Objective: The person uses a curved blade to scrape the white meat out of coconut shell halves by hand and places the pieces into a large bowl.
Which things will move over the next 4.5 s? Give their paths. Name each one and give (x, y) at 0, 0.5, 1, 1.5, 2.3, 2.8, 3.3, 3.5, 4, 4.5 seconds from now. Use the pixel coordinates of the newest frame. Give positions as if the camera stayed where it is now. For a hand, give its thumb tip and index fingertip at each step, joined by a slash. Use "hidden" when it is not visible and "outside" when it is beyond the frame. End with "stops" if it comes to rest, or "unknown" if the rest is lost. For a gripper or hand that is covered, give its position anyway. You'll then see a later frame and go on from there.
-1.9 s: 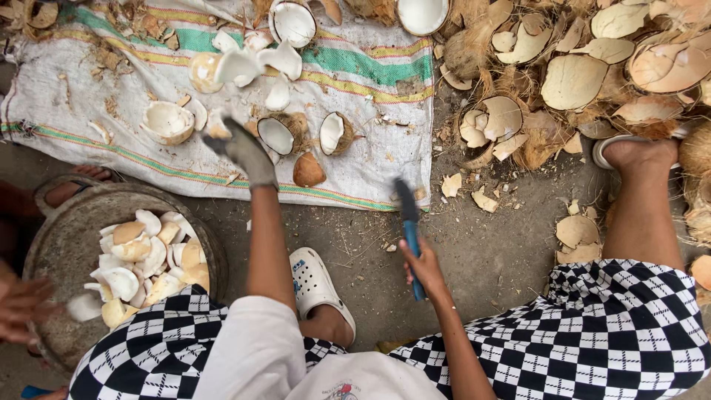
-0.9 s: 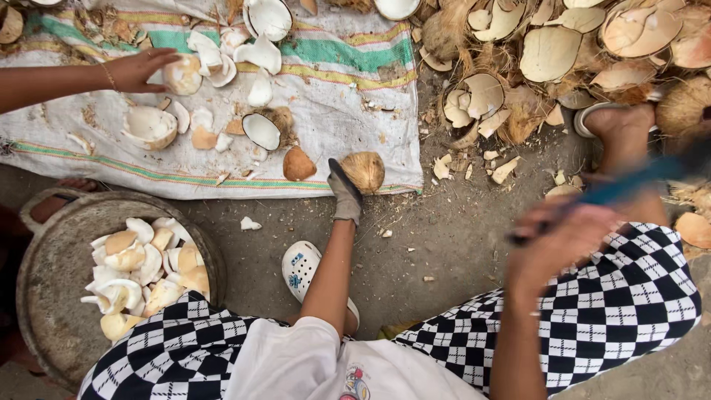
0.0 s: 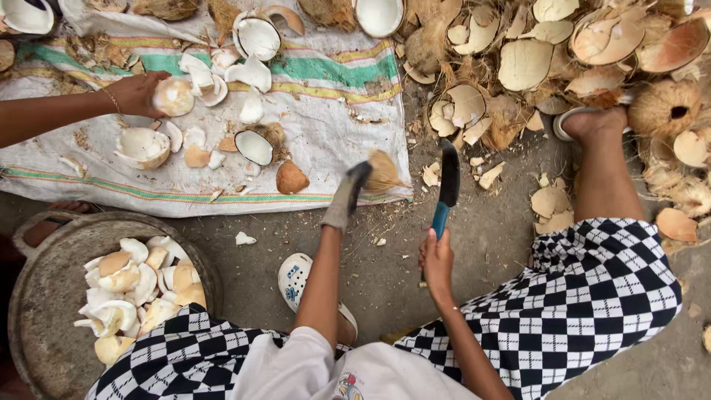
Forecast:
curved blade with blue handle: (443, 207) (648, 260) (624, 284) (424, 200) (415, 232) (407, 220) (408, 221) (408, 225) (409, 227) (406, 220)
coconut shell half: (380, 171) (375, 171) (362, 173) (374, 185) (379, 192) (377, 186) (368, 172) (369, 175) (373, 172) (367, 166)
left hand: (355, 160)/(367, 154) (366, 167)/(367, 165) (326, 168)/(343, 166) (339, 171)/(363, 169) (344, 176)/(366, 174) (345, 164)/(360, 165) (371, 185)/(347, 147) (368, 187)/(341, 169) (366, 180)/(355, 151) (357, 164)/(350, 144)
right hand: (430, 231)/(425, 233) (571, 242)/(552, 226) (491, 228)/(476, 240) (418, 226)/(416, 233) (424, 225)/(424, 225) (394, 240)/(392, 240) (405, 239)/(399, 239) (405, 241)/(399, 239) (407, 243)/(399, 243) (402, 234)/(403, 237)

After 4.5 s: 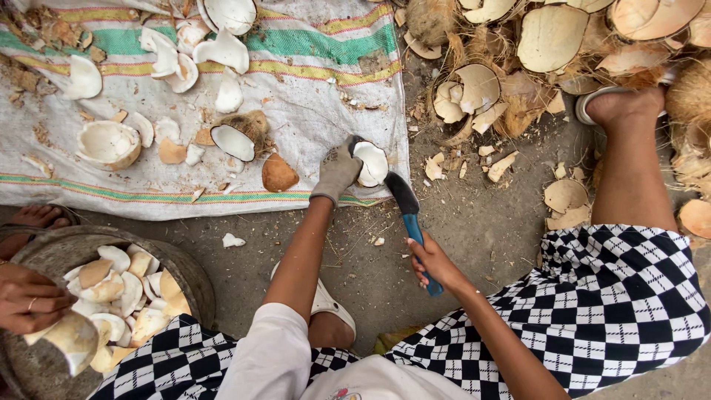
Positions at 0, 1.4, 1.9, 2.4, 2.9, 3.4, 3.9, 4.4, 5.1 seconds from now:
left hand: (356, 161)/(348, 137) (363, 164)/(359, 154) (354, 148)/(349, 139) (355, 144)/(349, 140) (380, 160)/(369, 147) (379, 188)/(364, 140) (363, 155)/(355, 135) (380, 175)/(374, 132) (383, 194)/(357, 132)

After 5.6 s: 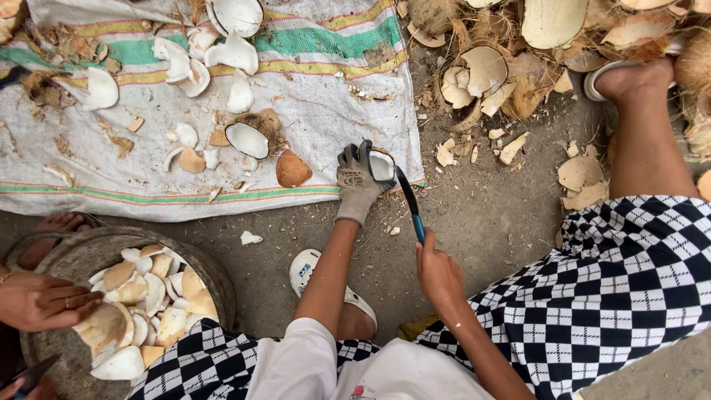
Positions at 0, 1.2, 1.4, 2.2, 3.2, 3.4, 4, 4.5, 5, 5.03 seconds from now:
curved blade with blue handle: (417, 220) (438, 191) (421, 202) (440, 178) (440, 214) (431, 213) (419, 211) (448, 185) (437, 226) (437, 227)
coconut shell half: (379, 167) (371, 158) (372, 158) (372, 157) (367, 158) (363, 160) (374, 164) (365, 157) (378, 174) (379, 174)
left hand: (398, 181)/(366, 144) (392, 178)/(354, 135) (391, 179)/(353, 136) (387, 177)/(353, 132) (394, 174)/(341, 141) (387, 176)/(342, 156) (395, 183)/(351, 151) (381, 178)/(342, 139) (398, 185)/(374, 146) (397, 185)/(373, 147)
right hand: (418, 245)/(426, 234) (445, 213)/(448, 203) (427, 222)/(431, 224) (446, 195)/(449, 198) (442, 235)/(442, 227) (434, 233)/(437, 224) (420, 230)/(428, 233) (452, 200)/(451, 202) (441, 246)/(446, 235) (442, 247)/(446, 234)

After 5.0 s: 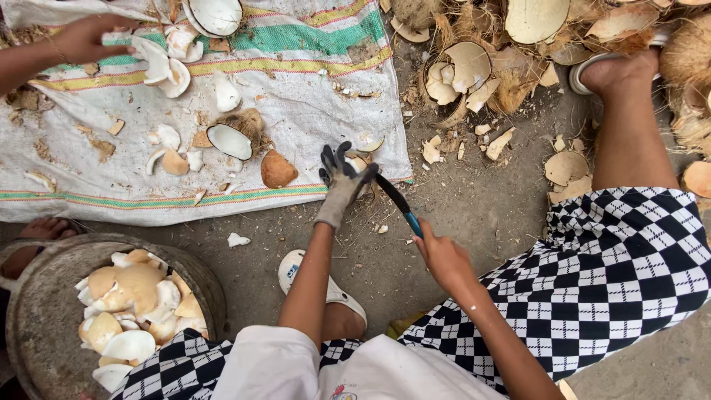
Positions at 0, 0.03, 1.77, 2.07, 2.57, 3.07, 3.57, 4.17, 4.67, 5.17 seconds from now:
curved blade with blue handle: (410, 219) (410, 219) (434, 199) (442, 205) (406, 217) (403, 202) (426, 198) (426, 220) (421, 219) (412, 217)
pointed tan-skinned coconut meat piece: hidden hidden hidden hidden hidden hidden (356, 168) (247, 60) (240, 58) (240, 58)
left hand: (375, 180)/(350, 142) (375, 181)/(350, 143) (370, 175)/(341, 155) (376, 176)/(354, 136) (382, 179)/(339, 149) (344, 191)/(372, 185) (362, 186)/(338, 160) (310, 136)/(271, 96) (350, 169)/(328, 144) (350, 173)/(331, 163)
right hand: (414, 238)/(420, 227) (415, 239)/(420, 227) (438, 218)/(428, 193) (450, 216)/(440, 213) (410, 241)/(413, 215) (408, 217)/(414, 206) (430, 213)/(426, 205) (422, 236)/(417, 234) (418, 232)/(416, 234) (412, 231)/(408, 224)

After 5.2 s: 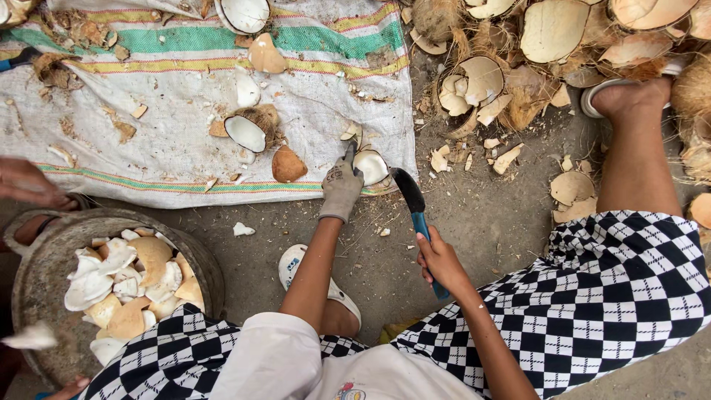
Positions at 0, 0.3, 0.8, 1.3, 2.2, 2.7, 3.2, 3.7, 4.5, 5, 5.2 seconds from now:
curved blade with blue handle: (419, 222) (422, 219) (423, 213) (408, 212) (412, 192) (390, 224) (389, 221) (433, 223) (403, 197) (535, 196) (553, 245)
coconut shell half: (370, 169) (374, 166) (371, 169) (370, 162) (363, 165) (366, 168) (358, 161) outside stops
coconut shell half with husk fibres: (251, 130) (251, 130) (251, 130) (251, 130) (251, 130) (251, 130) (251, 130) (251, 130) (247, 131) (319, 146) (355, 162)
rounded tan-skinned coconut meat piece: (371, 169) (375, 167) (372, 171) (372, 163) (363, 167) (366, 169) (354, 157) (158, 104) (97, 71) stops
left hand: (361, 175)/(343, 164) (364, 174)/(354, 154) (367, 160)/(365, 154) (361, 156)/(358, 155) (348, 154)/(340, 144) (379, 174)/(340, 145) (352, 191)/(342, 170) (294, 146)/(282, 142) (310, 98)/(275, 99) (331, 142)/(333, 144) (338, 146)/(348, 144)
right hand: (417, 236)/(414, 229) (420, 231)/(423, 234) (421, 219)/(419, 217) (402, 221)/(403, 225) (415, 200)/(413, 208) (382, 231)/(382, 230) (387, 234)/(390, 234) (428, 235)/(420, 235) (399, 218)/(402, 210) (517, 220)/(525, 214) (460, 229)/(464, 219)

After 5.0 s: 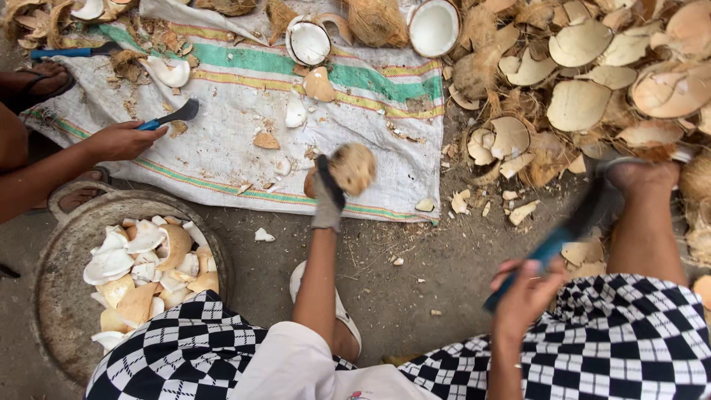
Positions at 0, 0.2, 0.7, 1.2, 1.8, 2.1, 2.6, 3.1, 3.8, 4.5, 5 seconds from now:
curved blade with blue handle: (552, 244) (569, 291) (436, 242) (440, 257) (432, 248) (431, 248) (425, 260) (423, 239) (420, 236) (430, 252) (433, 243)
coconut shell half with husk fibres: (351, 169) (382, 188) (412, 209) (413, 198) (406, 184) (389, 181) (394, 196) (391, 184) (383, 174) (403, 187) (404, 184)
left hand: (362, 167)/(361, 170) (368, 172)/(377, 173) (383, 174)/(392, 178) (385, 177)/(402, 185) (382, 162)/(394, 161) (399, 192)/(404, 173) (395, 210)/(382, 177) (388, 192)/(377, 161) (375, 181)/(357, 158) (400, 198)/(396, 176) (399, 168)/(393, 162)
right hand: (534, 264)/(541, 260) (482, 262)/(486, 254) (445, 262)/(418, 279) (424, 268)/(434, 269) (424, 269)/(422, 271) (427, 263)/(421, 260) (423, 271)/(415, 271) (420, 248)/(415, 251) (417, 245)/(410, 246) (427, 262)/(422, 265) (433, 246)/(421, 248)

